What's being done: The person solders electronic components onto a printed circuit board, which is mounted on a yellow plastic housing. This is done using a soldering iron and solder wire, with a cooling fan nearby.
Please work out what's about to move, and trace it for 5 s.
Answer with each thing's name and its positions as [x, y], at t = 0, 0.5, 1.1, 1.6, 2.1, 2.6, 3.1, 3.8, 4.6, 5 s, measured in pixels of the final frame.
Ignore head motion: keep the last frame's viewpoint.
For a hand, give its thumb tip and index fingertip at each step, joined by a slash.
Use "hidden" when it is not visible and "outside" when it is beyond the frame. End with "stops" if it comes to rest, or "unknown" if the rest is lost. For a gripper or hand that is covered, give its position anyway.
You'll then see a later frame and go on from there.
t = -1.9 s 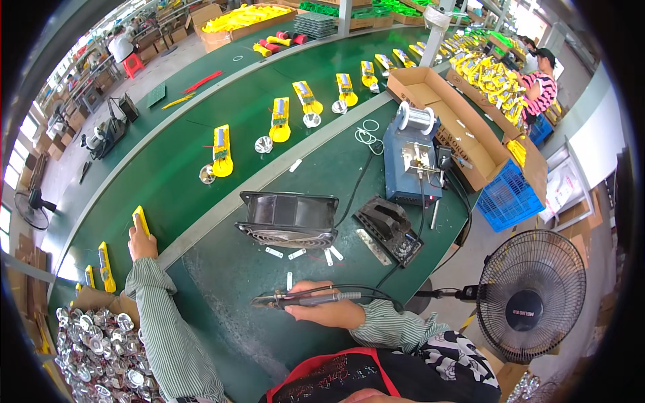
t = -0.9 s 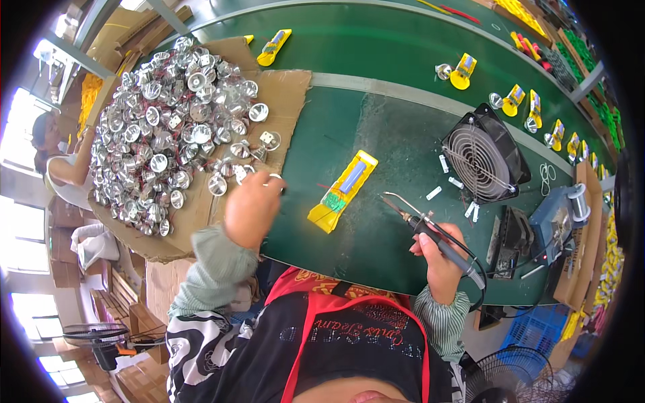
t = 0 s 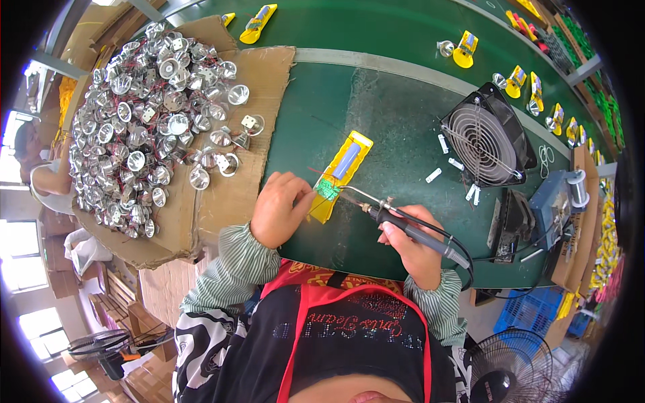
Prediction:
soldering iron: [408, 229] [397, 221] [408, 225] [410, 230] [404, 228] [399, 226] [420, 224] [444, 210] [440, 206] [445, 214]
yellow housing with circuit board: [339, 176] [339, 176] [339, 176] [339, 176] [339, 176] [339, 176] [339, 176] [423, 49] [463, 46] [463, 46]
yellow housing with circuit board: [258, 23] [258, 23] [258, 23] [258, 23] [258, 23] [258, 23] [258, 23] [258, 23] [299, 19] [341, 132]
silver reflector with wires: hidden hidden hidden [299, 201] hidden hidden hidden hidden [440, 47] [440, 47]
left hand: [309, 199]/[305, 196] [311, 200]/[309, 196] [311, 199]/[308, 196] [283, 217]/[291, 206] [312, 202]/[310, 199] [315, 203]/[313, 199] [317, 206]/[313, 198] [417, 73]/[408, 54] [295, 39]/[286, 16] [328, 167]/[333, 129]
right hand: [387, 228]/[390, 216] [373, 220]/[374, 211] [385, 223]/[389, 213] [388, 228]/[391, 217] [381, 227]/[385, 217] [376, 227]/[378, 217] [397, 222]/[401, 213] [428, 205]/[431, 198] [424, 204]/[429, 197] [430, 211]/[434, 202]

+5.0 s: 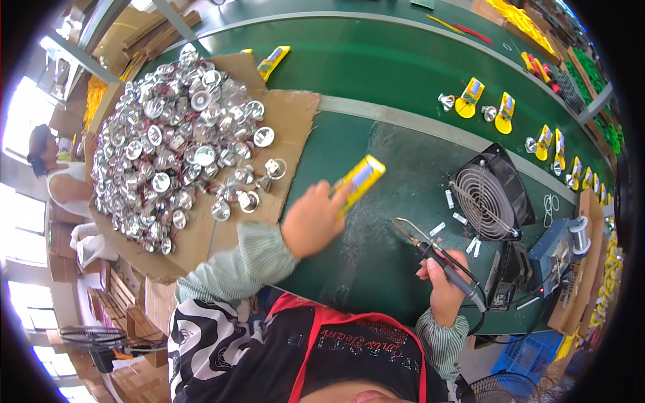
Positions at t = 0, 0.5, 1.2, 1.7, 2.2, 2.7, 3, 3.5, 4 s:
soldering iron: [443, 265] [434, 277] [428, 275] [425, 275] [426, 276] [423, 276] [423, 274] [414, 275] [396, 265]
yellow housing with circuit board: [355, 185] [346, 221] stops
silver reflector with wires: hidden hidden hidden hidden hidden [230, 203] [225, 213] [280, 225] hidden
left hand: [340, 214]/[348, 180] [235, 196]/[236, 192] [233, 190]/[233, 186] [236, 209]/[234, 204] [233, 218]/[231, 211] [232, 209]/[230, 203] [214, 195]/[214, 197] [296, 223]/[295, 221] [319, 237]/[315, 235]
right hand: [429, 262]/[435, 253] [418, 272]/[424, 264] [412, 271]/[419, 263] [408, 272]/[414, 261] [408, 274]/[414, 263] [405, 274]/[411, 263] [405, 273]/[411, 262] [397, 273]/[402, 262] [374, 263]/[379, 254]

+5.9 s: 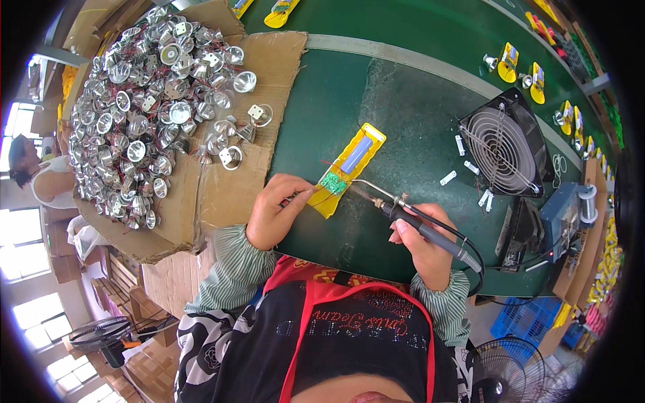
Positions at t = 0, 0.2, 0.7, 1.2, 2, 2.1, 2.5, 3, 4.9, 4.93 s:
soldering iron: [419, 226] [416, 226] [405, 223] [416, 224] [460, 225] [463, 228] [464, 229] [437, 229] [431, 223] [433, 224]
yellow housing with circuit board: [347, 170] [347, 170] [347, 170] [347, 170] [347, 170] [343, 171] [331, 180] stops
silver reflector with wires: [286, 201] [295, 201] hidden hidden [289, 204] [289, 204] [355, 230] [499, 43] stops
left hand: [306, 195]/[309, 191] [315, 195]/[311, 193] [319, 201]/[314, 198] [318, 201]/[313, 198] [326, 148]/[366, 153] [331, 159]/[372, 168] [311, 191]/[316, 169] [329, 190]/[330, 183] [328, 189]/[331, 178] [325, 188]/[327, 175]
right hand: [399, 225]/[404, 215] [393, 225]/[399, 214] [384, 222]/[388, 211] [393, 222]/[399, 213] [445, 219]/[451, 209] [448, 222]/[454, 213] [447, 223]/[454, 212] [416, 224]/[421, 213] [408, 221]/[412, 211] [410, 221]/[415, 210]

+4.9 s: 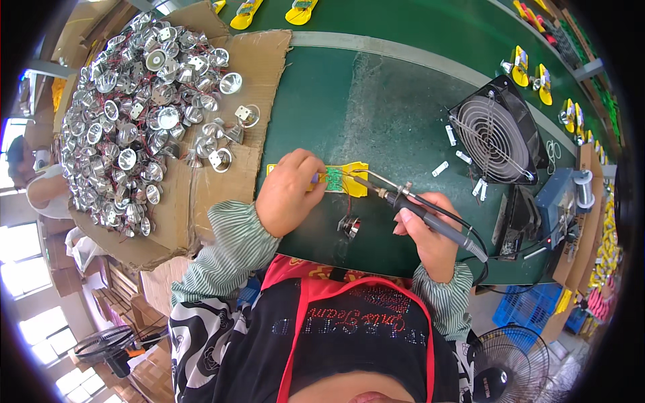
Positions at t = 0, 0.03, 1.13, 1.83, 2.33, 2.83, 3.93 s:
soldering iron: [425, 216] [427, 216] [461, 198] [461, 210] [443, 222] hidden [418, 223]
yellow housing with circuit board: [321, 179] [321, 179] [456, 24] stops
yellow housing with circuit board: [301, 9] [301, 9] [301, 9] [344, 113] [338, 161] stops
silver reflector with wires: hidden hidden hidden hidden hidden [172, 156] [274, 188]
left hand: [320, 186]/[321, 175] [316, 185]/[318, 172] [400, 11]/outside [335, 145]/[339, 102] [197, 155]/[193, 151] [176, 166]/[174, 162] [294, 184]/[293, 181]
right hand: [401, 214]/[405, 204] [404, 214]/[408, 203] [443, 190]/[447, 186] [444, 203]/[448, 195] [425, 215]/[431, 207] unknown

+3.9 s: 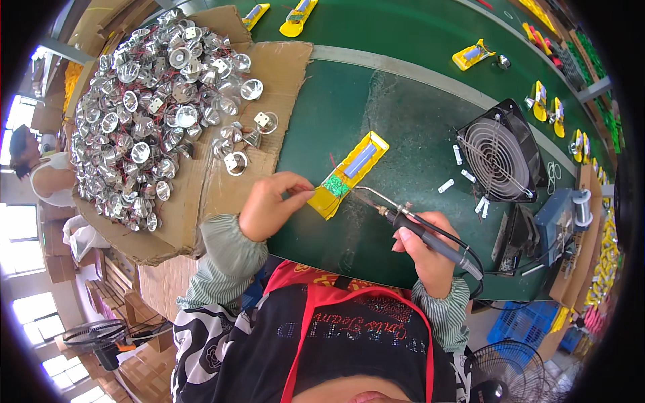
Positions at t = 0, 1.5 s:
soldering iron: [423, 236] [413, 225]
left hand: [307, 193]/[305, 190] [321, 191]/[317, 187]
right hand: [404, 232]/[408, 221] [390, 222]/[394, 212]

